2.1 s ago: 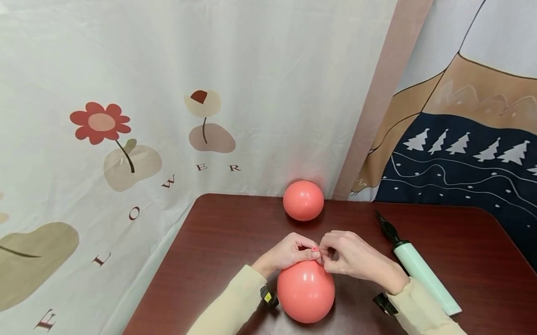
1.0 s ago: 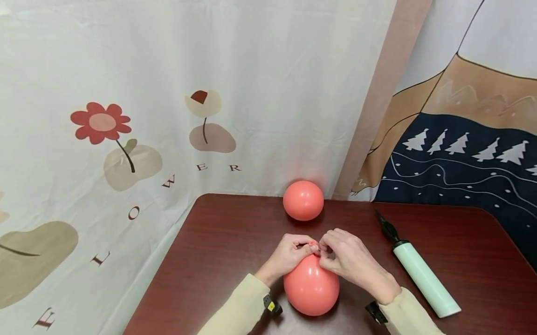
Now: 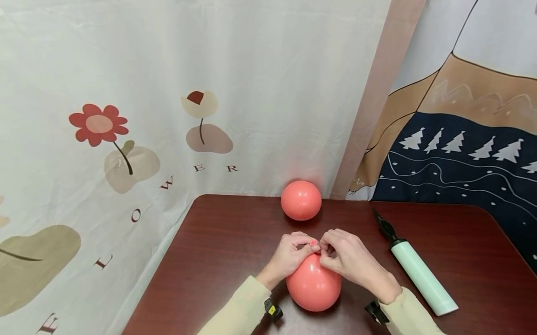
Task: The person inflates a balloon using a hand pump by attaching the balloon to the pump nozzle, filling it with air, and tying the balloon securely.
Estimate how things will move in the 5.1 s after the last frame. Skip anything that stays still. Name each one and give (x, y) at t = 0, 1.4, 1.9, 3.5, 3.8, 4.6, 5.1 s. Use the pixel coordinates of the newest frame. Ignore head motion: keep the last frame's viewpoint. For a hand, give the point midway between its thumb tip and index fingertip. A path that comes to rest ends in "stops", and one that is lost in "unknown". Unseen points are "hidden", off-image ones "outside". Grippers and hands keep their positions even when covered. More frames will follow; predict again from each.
coral pink balloon: (313, 282) (315, 277) (318, 283) (318, 281) (318, 276) (305, 270) (305, 270)
left hand: (312, 248) (299, 235) (301, 239) (307, 234) (307, 237) (311, 244) (311, 245)
right hand: (318, 254) (306, 237) (308, 244) (315, 245) (310, 237) (314, 246) (315, 247)

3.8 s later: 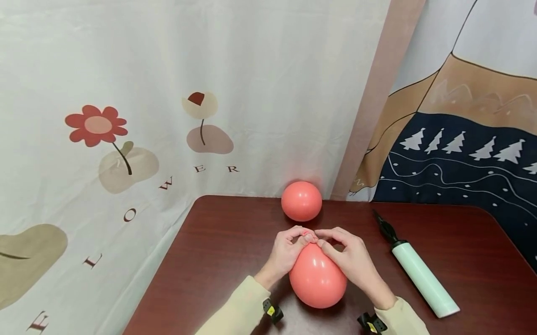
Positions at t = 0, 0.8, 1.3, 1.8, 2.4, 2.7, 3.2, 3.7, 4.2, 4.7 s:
coral pink balloon: (318, 276) (305, 271) (305, 270) (306, 269) (306, 272) (307, 280) (309, 288) (294, 286) (281, 254) (280, 244)
left hand: (308, 237) (311, 245) (312, 245) (314, 248) (311, 248) (311, 247) (309, 250) (309, 256) (305, 246) (293, 234)
right hand: (310, 238) (314, 246) (315, 248) (316, 252) (309, 246) (304, 245) (310, 245) (315, 246) (320, 252) (348, 239)

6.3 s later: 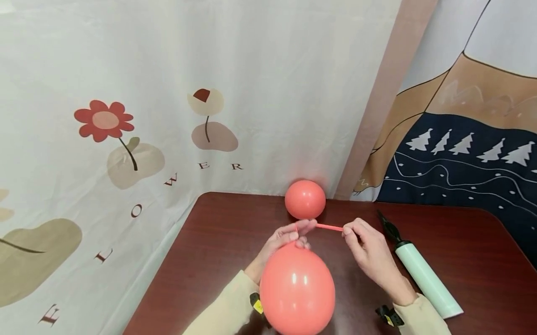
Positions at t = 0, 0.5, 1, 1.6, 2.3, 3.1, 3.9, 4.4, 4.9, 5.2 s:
coral pink balloon: (297, 290) (309, 272) (300, 252) (309, 280) (299, 262) (298, 251) (302, 286) (307, 286) (312, 282) (314, 286)
left hand: (301, 230) (321, 239) (318, 242) (314, 250) (315, 246) (314, 243) (311, 251) (314, 250) (316, 249) (318, 247)
right hand: (334, 236) (320, 252) (320, 249) (316, 241) (312, 245) (316, 241) (314, 248) (319, 257) stops

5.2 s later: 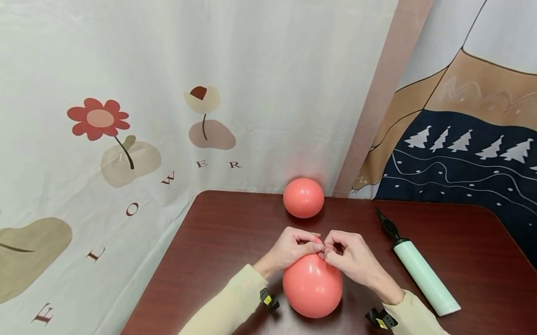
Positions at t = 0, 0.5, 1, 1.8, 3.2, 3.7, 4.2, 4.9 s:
coral pink balloon: (312, 285) (316, 277) (311, 275) (314, 268) (317, 259) (323, 247) (349, 221) (344, 211)
left hand: (316, 245) (317, 238) (316, 241) (312, 248) (307, 227) (298, 219) (276, 225) (264, 225)
right hand: (321, 254) (326, 244) (323, 240) (318, 240) (312, 236) (319, 236) (339, 209) (339, 204)

